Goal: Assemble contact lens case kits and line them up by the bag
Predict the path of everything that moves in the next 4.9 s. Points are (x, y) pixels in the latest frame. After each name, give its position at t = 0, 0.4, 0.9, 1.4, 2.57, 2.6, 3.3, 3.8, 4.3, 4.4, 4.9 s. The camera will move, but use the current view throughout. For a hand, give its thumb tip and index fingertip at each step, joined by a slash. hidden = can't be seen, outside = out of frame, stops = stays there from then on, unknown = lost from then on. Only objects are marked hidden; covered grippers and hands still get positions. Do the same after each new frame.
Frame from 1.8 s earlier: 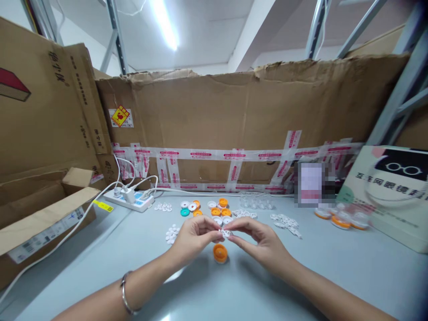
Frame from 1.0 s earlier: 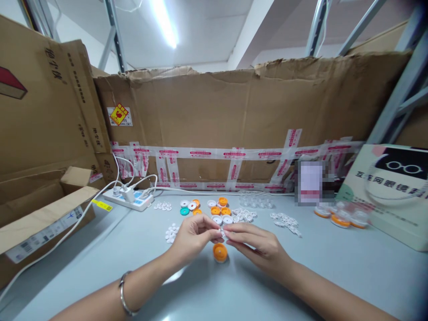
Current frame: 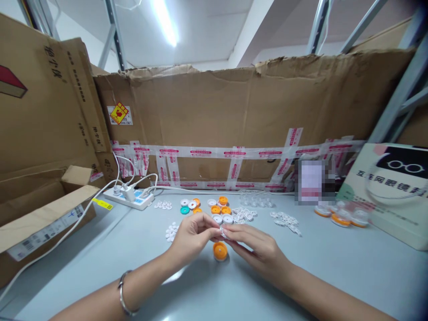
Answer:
white lens basket holder: (223, 232) (223, 232) (222, 229) (222, 230) (224, 230) (224, 230) (226, 234) (228, 235) (226, 228) (227, 234) (221, 248)
small white basket lid: hidden hidden hidden (256, 213) (228, 229) (228, 229) (229, 234) (231, 236) hidden hidden hidden
left hand: (224, 230)/(218, 230) (222, 232)/(220, 231) (216, 229)/(218, 232) (216, 230)/(217, 232) (218, 232)/(220, 234) (219, 232)/(220, 234) (221, 235)/(221, 238) (226, 235)/(226, 233) (225, 248)/(222, 230) (224, 262)/(221, 237) (223, 265)/(220, 253)
right hand: (231, 243)/(221, 237) (232, 240)/(221, 238) (246, 208)/(242, 209) (256, 213)/(256, 216) (227, 235)/(223, 225) (227, 235)/(223, 225) (228, 243)/(231, 234) (226, 245)/(235, 235) (229, 230)/(225, 228) (228, 236)/(221, 234) (224, 247)/(221, 254)

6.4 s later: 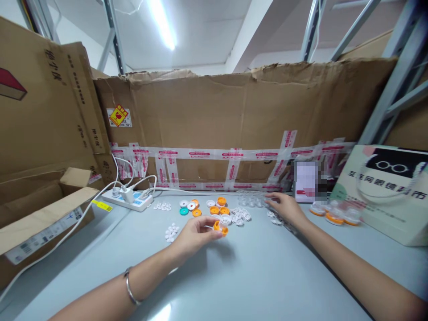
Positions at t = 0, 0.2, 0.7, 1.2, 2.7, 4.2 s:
clear lens case cup: (267, 201) (269, 197) (227, 218) (227, 221) (227, 223) (226, 219)
left hand: (225, 234)/(222, 225) (223, 233)/(221, 223) (223, 232)/(226, 224) (227, 235)/(231, 226) (231, 234)/(231, 231) (226, 229)/(228, 226)
right hand: (266, 201)/(265, 200) (267, 197)/(269, 197) (235, 216)/(231, 206) (234, 224)/(228, 217) (230, 219)/(233, 220) (232, 216)/(232, 216)

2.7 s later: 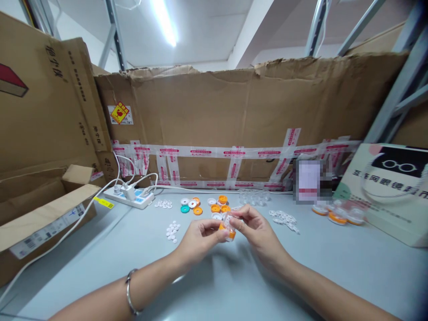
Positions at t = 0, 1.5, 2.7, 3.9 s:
orange lens case cap: (227, 233) (224, 227) (220, 228) (224, 241)
white lens basket holder: (228, 223) (228, 219) (226, 221) (235, 241)
clear lens case cup: (229, 221) (228, 217) (227, 220) (237, 242)
left hand: (233, 232)/(233, 229) (228, 227)/(230, 224) (233, 234)/(224, 229) (235, 249)/(225, 238)
right hand: (232, 217)/(235, 219) (235, 214)/(235, 214) (230, 219)/(232, 218) (233, 229)/(233, 234)

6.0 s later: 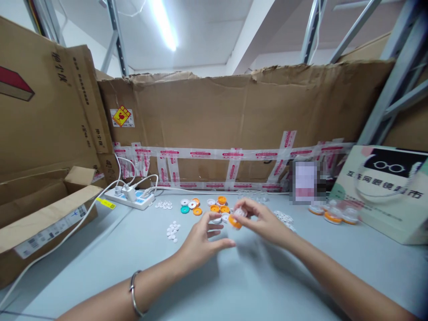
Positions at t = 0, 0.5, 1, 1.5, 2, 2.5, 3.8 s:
orange lens case cap: (235, 221) (325, 217) stops
clear lens case cup: (239, 213) (327, 208) stops
teal lens case cap: (185, 210) (185, 210) (185, 210) (185, 210) (185, 210) (187, 209) (219, 244)
left hand: (233, 242)/(224, 221) (224, 227)/(224, 226) (181, 200)/(186, 199) (164, 200)/(163, 196) (216, 248)/(219, 252) (184, 208)/(186, 209) (212, 238)/(215, 242)
right hand: (237, 214)/(238, 213) (321, 210)/(326, 210) (306, 194)/(319, 197) (254, 204)/(259, 211) (239, 225)/(243, 232) (235, 233)/(240, 242) (224, 254)/(220, 237)

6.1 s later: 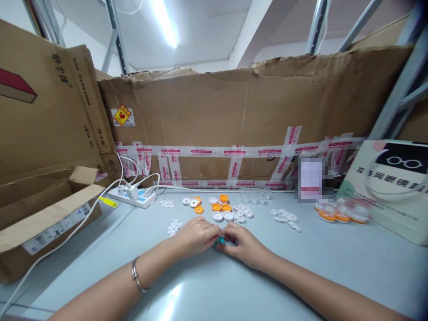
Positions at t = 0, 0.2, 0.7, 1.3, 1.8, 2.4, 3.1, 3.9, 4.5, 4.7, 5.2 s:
small white gear: hidden hidden hidden hidden hidden hidden (180, 223) (216, 239) stops
left hand: (215, 236)/(218, 240) (216, 238)/(216, 243) (214, 239)/(216, 239) (213, 242)/(219, 242) (212, 241)/(218, 244) (190, 219)/(195, 222) (176, 224)/(181, 227) (213, 238)/(215, 242) (212, 237)/(216, 242) (206, 222)/(209, 226) (172, 241)/(179, 238)
right hand: (218, 246)/(218, 246) (219, 246)/(215, 243) (218, 245)/(212, 239) (219, 244)/(216, 240) (219, 246)/(215, 245) (218, 247)/(216, 240) (219, 248)/(215, 237) (220, 247)/(214, 232) (219, 248)/(215, 231) (219, 247)/(215, 232) (218, 247)/(215, 236)

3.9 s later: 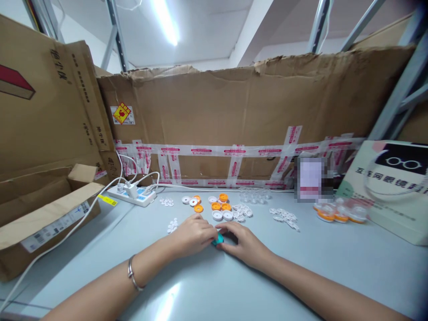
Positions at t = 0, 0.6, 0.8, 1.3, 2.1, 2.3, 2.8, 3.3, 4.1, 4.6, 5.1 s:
small white gear: hidden hidden hidden hidden (186, 223) (218, 226) (221, 233) (220, 236) (220, 237) stops
left hand: (213, 237)/(215, 241) (212, 236)/(216, 240) (206, 221)/(209, 225) (172, 240)/(179, 237) (190, 228)/(196, 233) (216, 224)/(220, 227) (216, 240)/(213, 231) (216, 243)/(215, 235) (220, 248)/(217, 234) stops
right hand: (220, 246)/(214, 230) (220, 246)/(215, 230) (219, 246)/(215, 230) (218, 246)/(215, 235) (223, 228)/(221, 221) (221, 231)/(218, 226) (224, 233)/(220, 237) (223, 237)/(218, 242) (222, 243)/(216, 238) (221, 243)/(216, 240) (221, 241)/(218, 245)

